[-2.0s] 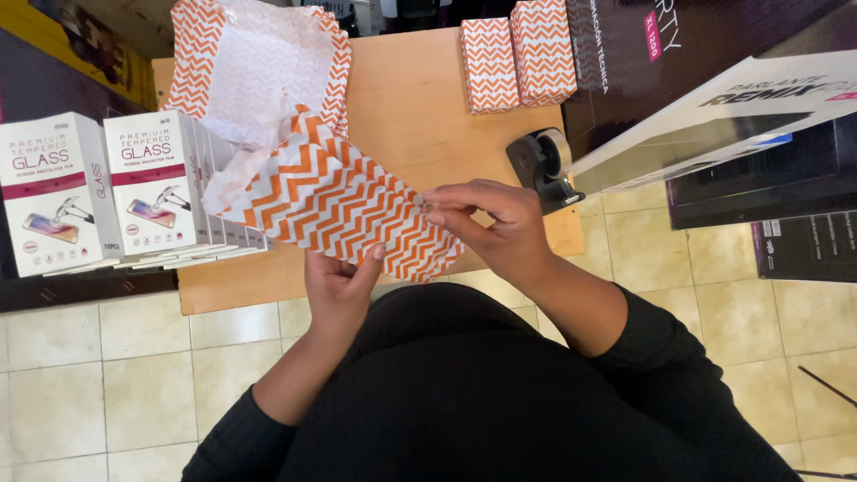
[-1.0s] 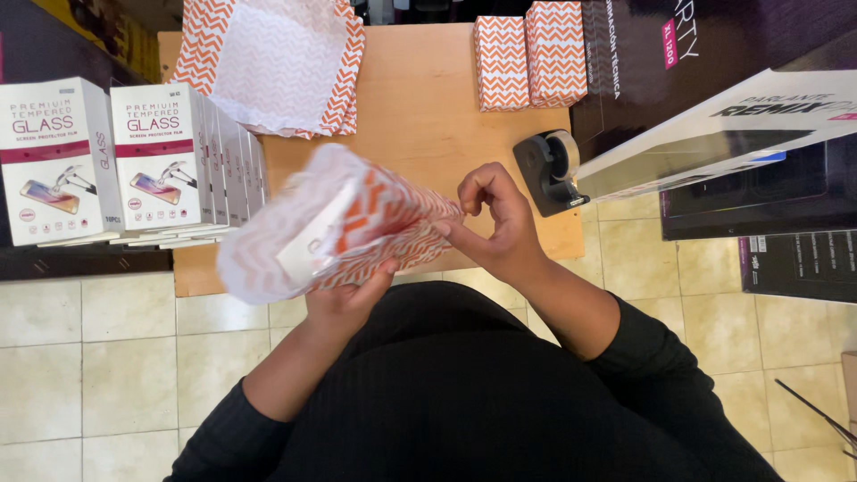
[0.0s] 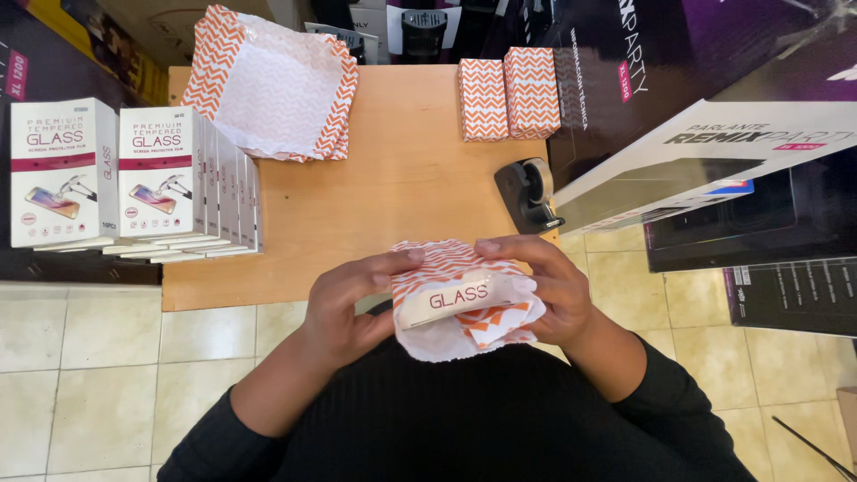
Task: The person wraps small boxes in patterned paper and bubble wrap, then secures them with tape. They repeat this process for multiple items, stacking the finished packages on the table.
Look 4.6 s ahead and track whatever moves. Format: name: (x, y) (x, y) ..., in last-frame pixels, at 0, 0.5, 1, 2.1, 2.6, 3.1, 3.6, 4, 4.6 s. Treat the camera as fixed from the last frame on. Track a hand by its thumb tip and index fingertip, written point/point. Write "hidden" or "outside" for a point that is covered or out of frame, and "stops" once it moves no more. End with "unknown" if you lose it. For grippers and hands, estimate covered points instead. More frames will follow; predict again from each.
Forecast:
small box wrapped in orange chevron paper: (461, 292) (504, 288) (527, 297) (535, 302) (501, 324) (369, 334) (290, 345) (306, 355) (334, 338)
left hand: (427, 309)/(396, 274) (475, 306)/(481, 294) (551, 325)/(566, 306) (520, 327)/(527, 317) (509, 361)/(533, 355) (333, 370)/(367, 374) (259, 366)/(289, 370) (274, 400)/(315, 397) (362, 384)/(377, 380)
right hand: (486, 316)/(494, 295) (535, 307)/(556, 281) (552, 301)/(567, 283) (563, 298)/(543, 299) (533, 323)/(515, 324) (420, 337)/(404, 318) (362, 349)/(348, 310) (345, 332)/(353, 323) (314, 354)/(310, 317)

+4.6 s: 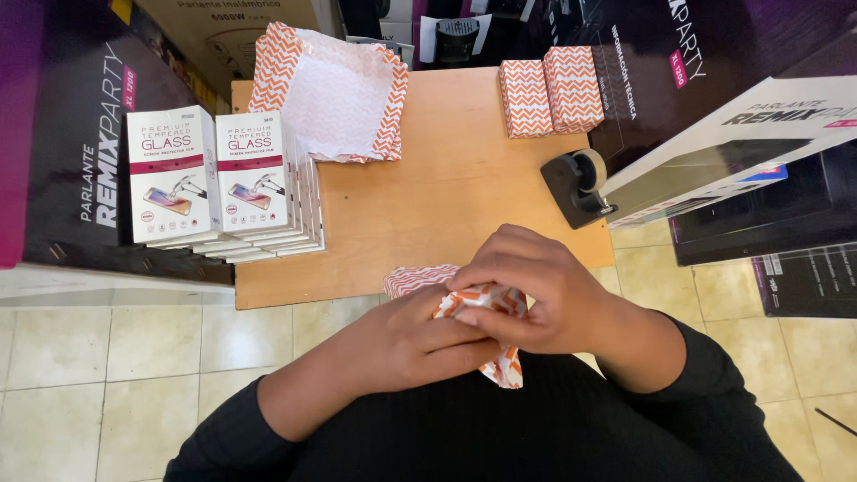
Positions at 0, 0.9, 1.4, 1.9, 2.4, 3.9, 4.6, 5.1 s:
small box wrapped in orange chevron paper: (466, 303) (481, 306) (471, 275) (472, 279) (474, 274) (472, 278) (480, 287) (479, 293)
left hand: (489, 346)/(503, 342) (486, 325)/(518, 324) (466, 309)/(484, 285) (473, 314)/(484, 298) (473, 306)/(486, 291) (487, 304)/(492, 267) (487, 321)/(486, 276) (472, 288)/(457, 273)
right hand: (459, 313)/(449, 282) (466, 277)/(473, 275) (496, 307)/(493, 287) (510, 285)/(513, 282) (495, 308)/(493, 288) (483, 292)/(480, 273) (490, 302)/(490, 292) (508, 275)/(503, 260)

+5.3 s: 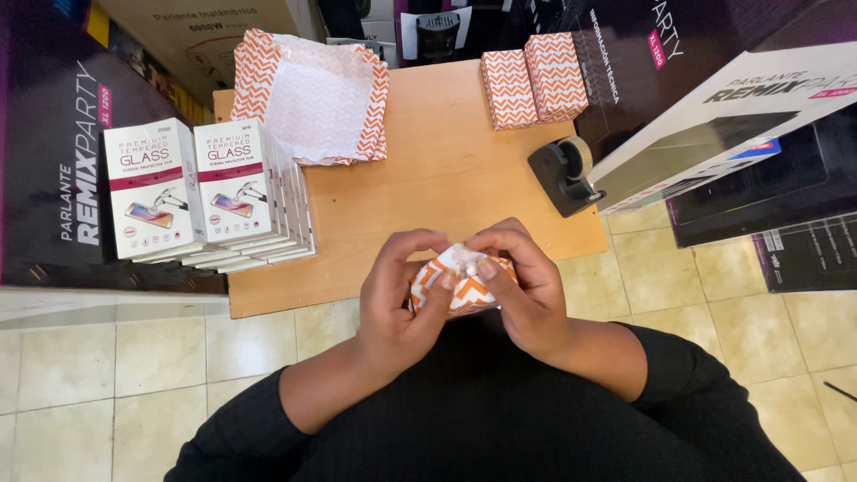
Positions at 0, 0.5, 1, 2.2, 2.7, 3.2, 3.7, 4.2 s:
small box wrapped in orange chevron paper: (462, 284) (460, 285) (467, 284) (471, 276) (462, 265) (465, 267) (451, 267) (444, 260)
left hand: (444, 272)/(436, 243) (442, 269)/(448, 277) (479, 297)/(455, 262) (450, 294)/(463, 268) (428, 289)/(439, 266) (433, 289)/(446, 267) (421, 289)/(432, 267) (412, 283)/(423, 265)
right hand: (485, 262)/(470, 240) (485, 277)/(476, 273) (479, 266)/(477, 250) (483, 285)/(491, 272) (624, 166)/(632, 165) (593, 184)/(592, 184) (597, 206)/(599, 210) (548, 207)/(544, 209)

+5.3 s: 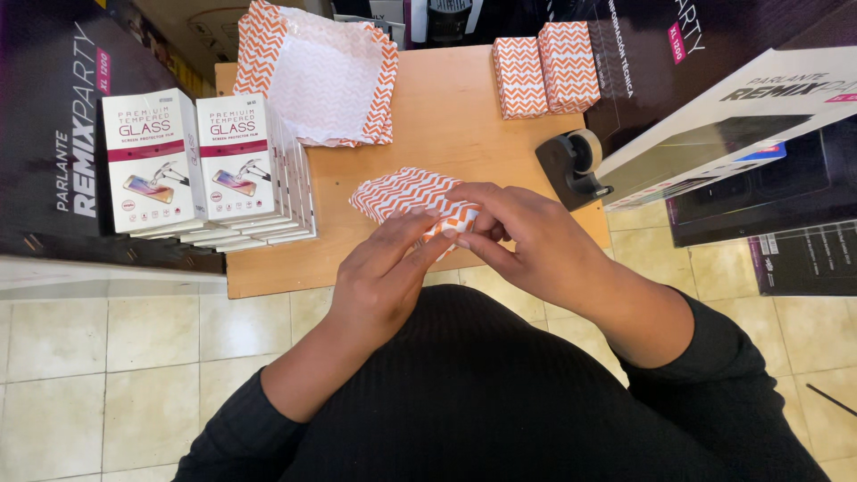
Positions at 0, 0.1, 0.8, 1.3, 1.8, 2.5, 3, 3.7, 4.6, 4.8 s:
small box wrapped in orange chevron paper: (422, 205) (424, 207) (459, 233) (466, 272) (435, 213) (500, 229) (499, 250) (478, 249) (446, 257) (451, 261)
left hand: (430, 246)/(452, 238) (432, 247)/(453, 237) (442, 263)/(460, 249) (457, 284)/(485, 270) (376, 247)/(353, 204) (440, 276)/(417, 215) (444, 259)/(442, 243) (442, 265)/(457, 239) (453, 276)/(462, 270) (454, 279)/(466, 278)
right hand: (464, 235)/(450, 194) (463, 234)/(448, 195) (453, 264)/(452, 182) (459, 310)/(426, 221) (517, 261)/(526, 192) (513, 263)/(513, 235) (500, 267)/(532, 201) (463, 280)/(459, 287) (459, 275)/(467, 252) (466, 266)/(469, 254)

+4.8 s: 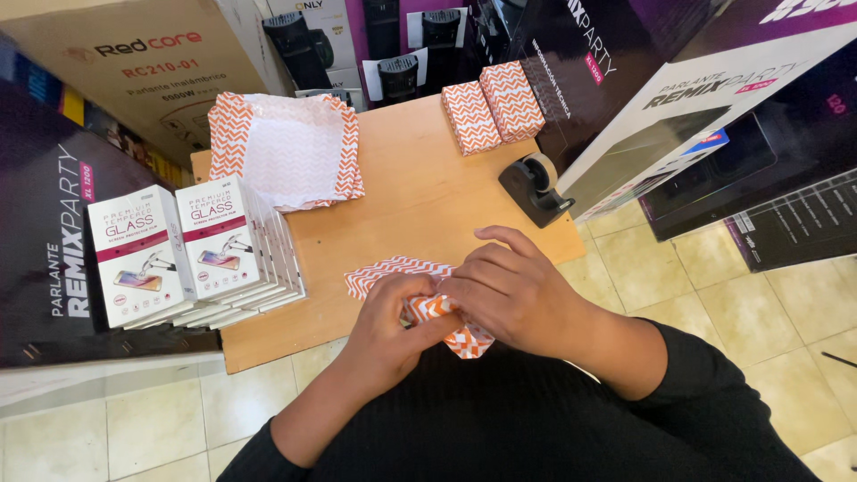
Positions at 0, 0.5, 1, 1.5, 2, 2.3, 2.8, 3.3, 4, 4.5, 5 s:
small box wrapped in orange chevron paper: (428, 297) (435, 301) (445, 286) (442, 284) (437, 285) (435, 287) (436, 291) (429, 289) (419, 281) (415, 286) (422, 291)
left hand: (437, 314)/(447, 310) (437, 322)/(457, 321) (434, 313)/(444, 302) (426, 308)/(435, 296) (422, 306)/(430, 299) (424, 306)/(430, 299) (426, 309)/(433, 304) (430, 305)/(438, 302) (427, 301)/(431, 297) (433, 306)/(435, 301) (429, 310)/(431, 300)
right hand: (441, 300)/(442, 287) (462, 285)/(463, 281) (446, 321)/(446, 309) (450, 309)/(440, 302) (447, 309)/(433, 305) (438, 307)/(437, 295) (447, 312)/(437, 301) (435, 312)/(438, 301) (458, 318)/(463, 302) (460, 302)/(442, 290) (458, 310)/(438, 308)

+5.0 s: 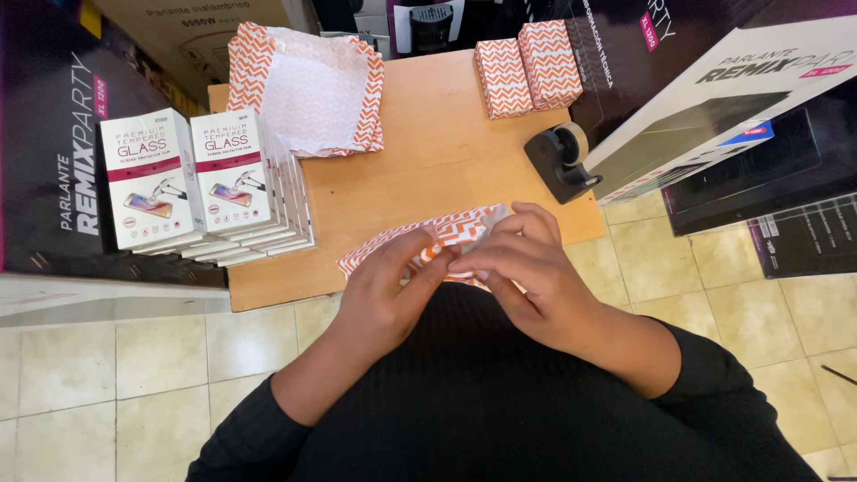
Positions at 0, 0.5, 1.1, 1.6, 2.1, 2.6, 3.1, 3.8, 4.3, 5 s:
small box wrapped in orange chevron paper: (439, 245) (458, 247) (455, 243) (459, 232) (448, 240) (438, 267) (453, 284) (472, 300) (473, 289) (471, 290)
left hand: (444, 267)/(447, 256) (445, 263)/(455, 257) (451, 258)/(455, 254) (449, 263)/(450, 258) (419, 258)/(421, 256) (403, 291)/(408, 291) (424, 312)/(427, 310) (443, 321)/(449, 319) (444, 316)/(446, 314) (447, 313)/(451, 315)
right hand: (475, 268)/(455, 264) (469, 267)/(473, 265) (466, 261)/(463, 258) (470, 255)/(480, 244) (478, 255)/(501, 230) (472, 295)/(486, 265) (501, 301)/(495, 284) (496, 276)/(496, 263) (493, 258)/(489, 259) (477, 251)/(486, 251)

